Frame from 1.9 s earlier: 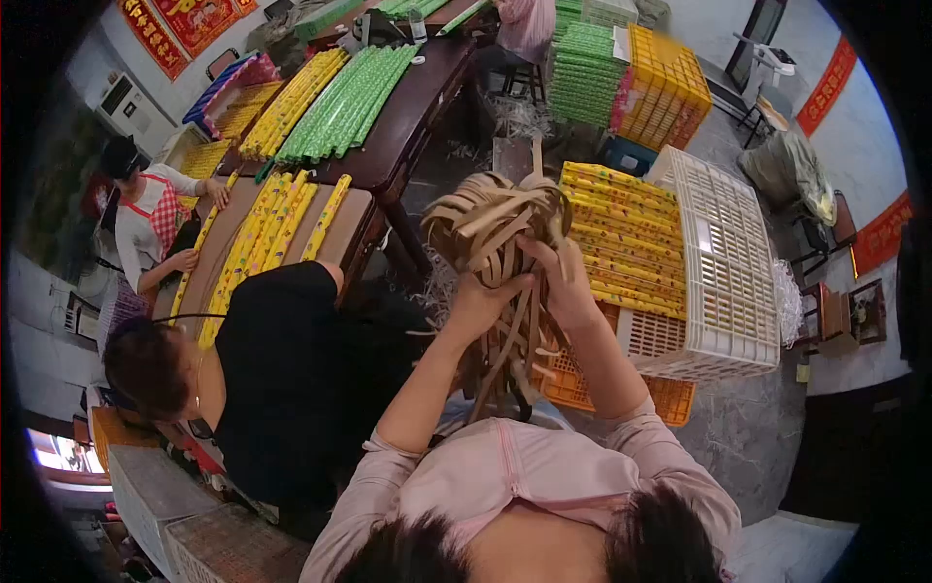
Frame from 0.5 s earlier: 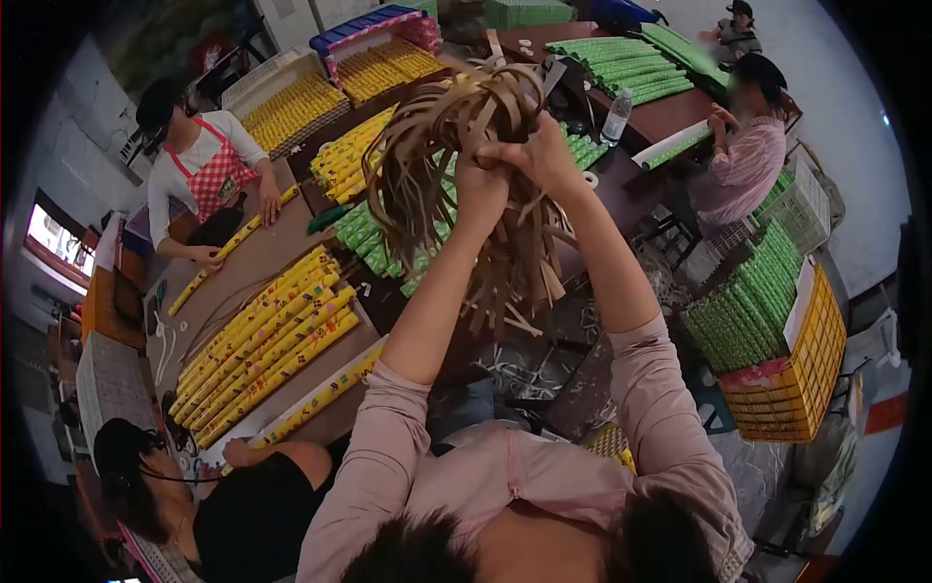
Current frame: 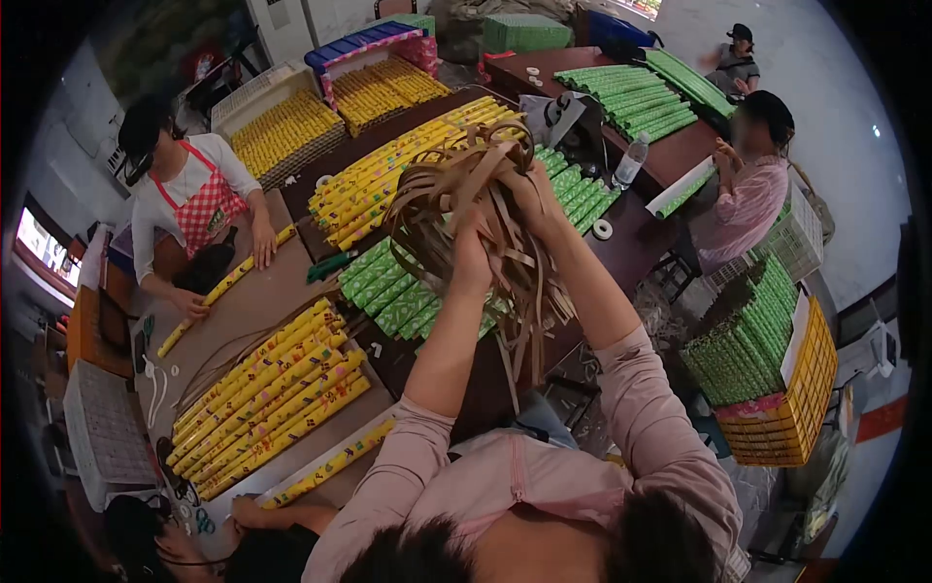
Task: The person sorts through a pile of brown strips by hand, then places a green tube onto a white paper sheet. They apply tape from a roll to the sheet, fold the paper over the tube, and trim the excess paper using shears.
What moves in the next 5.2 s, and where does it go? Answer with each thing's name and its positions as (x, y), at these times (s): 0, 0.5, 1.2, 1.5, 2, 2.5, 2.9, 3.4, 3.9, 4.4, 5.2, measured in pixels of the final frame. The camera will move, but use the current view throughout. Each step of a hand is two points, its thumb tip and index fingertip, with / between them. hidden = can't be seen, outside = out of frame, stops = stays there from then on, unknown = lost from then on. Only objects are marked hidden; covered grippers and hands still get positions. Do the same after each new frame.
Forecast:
large bundle of brown strips: (473, 211) (429, 216) (425, 221) (416, 237) (431, 239) (453, 226) (441, 244) (435, 269) (354, 309) (364, 299) (475, 223)
small bunch of brown strips: hidden (490, 151) (544, 102) (566, 73) (632, 18) (605, 12) (508, 4) (177, 213) (224, 350) (227, 355) (237, 329)
left hand: (462, 200)/(487, 192) (358, 205)/(393, 196) (386, 190)/(386, 185) (363, 208)/(365, 197) (370, 222)/(372, 209) (409, 199)/(413, 192) (416, 231)/(429, 222) (434, 231)/(451, 229) (317, 404)/(328, 399) (311, 390)/(323, 383) (472, 195)/(474, 194)
right hand: (492, 166)/(485, 166) (471, 151)/(466, 152) (535, 98)/(519, 87) (554, 53)/(545, 47) outside outside outside (124, 211)/(130, 218) (211, 346)/(207, 340) (224, 357)/(208, 338) (458, 198)/(466, 204)

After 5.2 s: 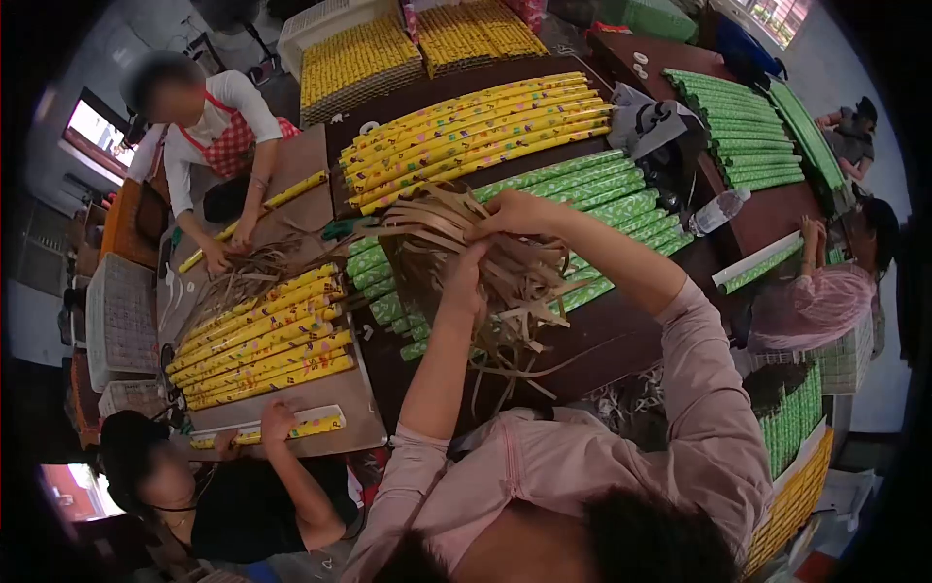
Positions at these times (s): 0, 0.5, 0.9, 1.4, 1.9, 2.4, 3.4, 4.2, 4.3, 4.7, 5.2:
large bundle of brown strips: (481, 262) (489, 267) (471, 289) (419, 298) (437, 281) (433, 305) hidden (399, 291) (405, 295) (472, 279) (531, 255)
small bunch of brown strips: hidden hidden hidden hidden hidden (451, 177) hidden (260, 256) stops
left hand: (484, 230)/(493, 222) (474, 242)/(475, 235) (434, 274)/(451, 267) (417, 275)/(433, 257) (428, 252)/(435, 237) (418, 270)/(429, 263) unknown
right hand: (465, 231)/(483, 229) (493, 229)/(493, 232) (477, 211)/(468, 222) (412, 203)/(410, 217) (461, 257)/(456, 251) (397, 173)/(410, 182) unknown

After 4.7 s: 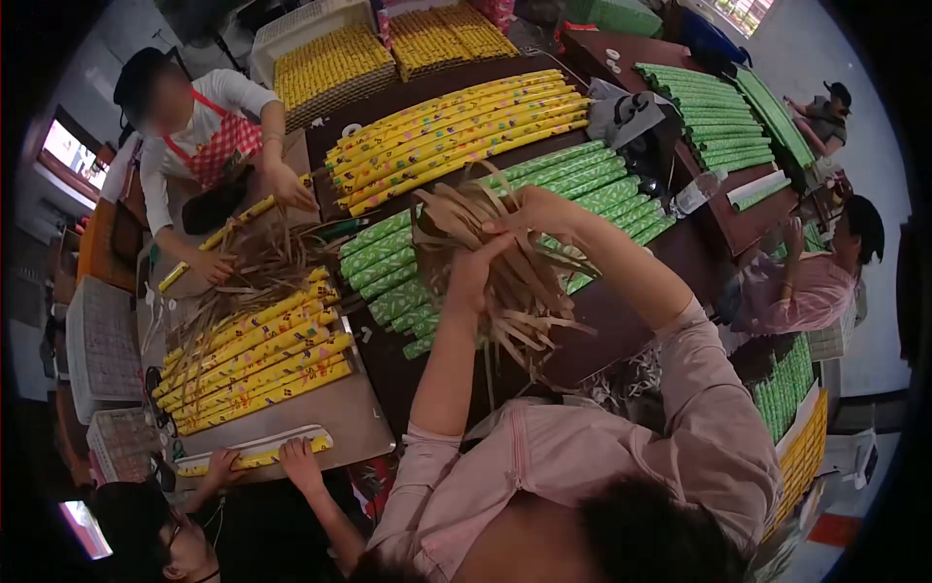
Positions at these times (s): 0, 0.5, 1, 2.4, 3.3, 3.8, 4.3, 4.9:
large bundle of brown strips: (488, 262) (546, 234) (559, 226) (493, 109) (479, 156) (506, 138) (519, 129) (527, 130)
small bunch of brown strips: hidden hidden hidden (745, 185) (670, 187) (764, 135) (800, 114) (765, 128)
left hand: (504, 232)/(503, 221) (551, 203)/(540, 190) (548, 190)/(545, 186) (534, 129)/(493, 153) (504, 131)/(493, 153) unknown
right hand: (480, 229)/(504, 235) (567, 181)/(556, 189) (565, 194)/(556, 196) (745, 126)/(727, 118) (676, 121)/(677, 132) unknown

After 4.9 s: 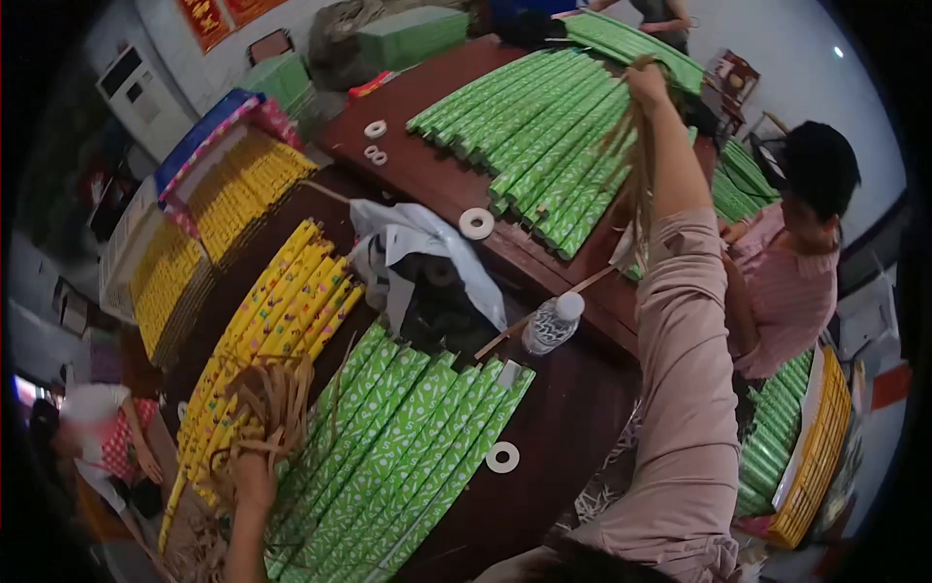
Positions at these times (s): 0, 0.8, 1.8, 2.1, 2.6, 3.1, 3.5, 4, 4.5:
large bundle of brown strips: (266, 415) (270, 425) (274, 439) (261, 488) (258, 498) (221, 458) (272, 440) (248, 454) (276, 442)
small bunch of brown strips: (633, 124) (626, 174) (563, 156) stops
single brown strip: hidden hidden hidden hidden hidden hidden hidden (273, 522) (131, 443)
left hand: (273, 448)/(278, 437) (295, 454)/(294, 458) (302, 459)/(300, 455) (298, 501)/(296, 480) (262, 525)/(251, 505) (193, 484)/(185, 472) (247, 486)/(248, 470) (231, 465)/(225, 450) (264, 461)/(256, 441)
right hand: (623, 67)/(620, 68) (602, 113)/(602, 112) (334, 396)/(296, 361) (303, 523)/(240, 496) (278, 498)/(263, 489) (244, 422)/(231, 421) (304, 408)/(284, 395) (283, 517)/(283, 514) (75, 401)/(80, 425)

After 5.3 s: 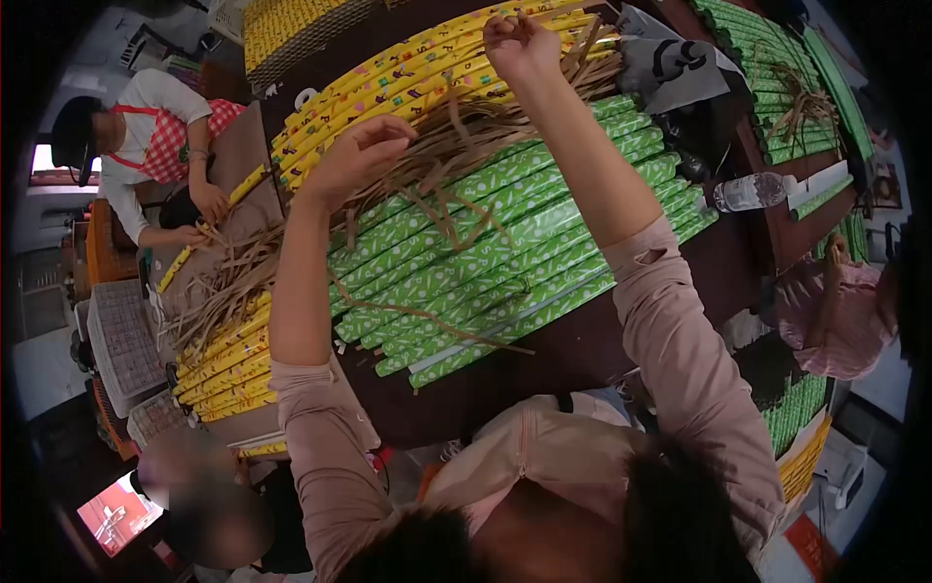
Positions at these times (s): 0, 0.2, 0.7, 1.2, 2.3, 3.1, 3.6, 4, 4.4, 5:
large bundle of brown strips: (444, 146) (444, 146) (444, 146) (444, 146) (472, 148) (443, 155) stops
single brown strip: (473, 51) (478, 73) (546, 123) hidden hidden hidden hidden hidden hidden hidden
single brown strip: (437, 322) (437, 322) (437, 322) (457, 348) (529, 184) hidden hidden hidden hidden hidden
white tape roll: (667, 268) (667, 268) (667, 268) (667, 268) hidden (676, 277) (725, 266) stops
green tube with white paper flap: (561, 303) (561, 303) (561, 303) (561, 303) (561, 303) (566, 284) (567, 296) (557, 318) (558, 330) (563, 352)
green patterned tube: hidden hidden hidden hidden hidden (594, 290) (594, 290) (555, 318) (534, 313) (525, 326)
left hand: (410, 135)/(418, 136) (479, 148)/(485, 135) (421, 312)/(427, 290) (444, 332)/(445, 310) (443, 207)/(449, 176) (510, 341)/(510, 323) (501, 352)/(506, 335) (493, 362)/(501, 347) (494, 371)/(504, 355) (501, 397)/(508, 377)
right hand: (515, 18)/(512, 15) (525, 19)/(521, 16) (559, 80)/(561, 76) (469, 340)/(475, 327) (545, 104)/(528, 83) (671, 290)/(677, 281) (659, 298)/(661, 273) (618, 291)/(612, 274) (615, 287)/(604, 269) (612, 302)/(599, 285)

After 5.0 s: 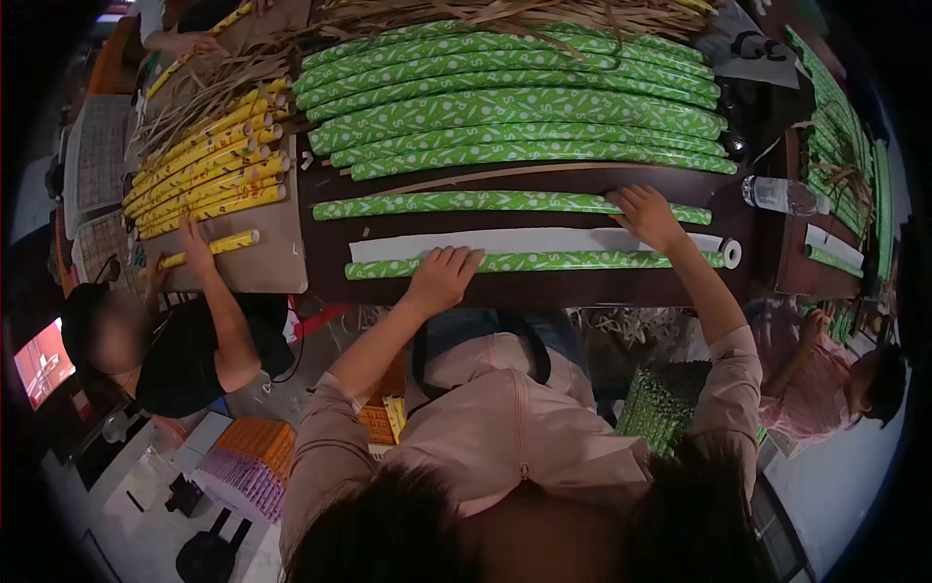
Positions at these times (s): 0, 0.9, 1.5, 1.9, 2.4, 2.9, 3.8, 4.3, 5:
single brown strip: (517, 171) (497, 193) (664, 198) (593, 190) (661, 184) (651, 378) hidden hidden hidden
green tube with white paper flap: (539, 261) (526, 262) (535, 259) (552, 264) (564, 241) (569, 224) (624, 236) (605, 235) (531, 236)
green patterned tube: (517, 201) (502, 224) (510, 221) (542, 184) stops
left hand: (460, 271)/(477, 250) (465, 270)/(473, 253) (461, 267)/(475, 251) (462, 272)/(479, 254) (455, 256)/(471, 233) (457, 239)/(472, 215) (463, 233)/(473, 212) (455, 240)/(467, 221) (453, 242)/(467, 225)
right hand: (617, 218)/(611, 193) (495, 198)/(489, 184) (599, 234)/(609, 198) (593, 201)/(588, 179) (653, 195)/(664, 185) (638, 428)/(633, 432) (532, 312)/(534, 308) (627, 326)/(620, 328) outside

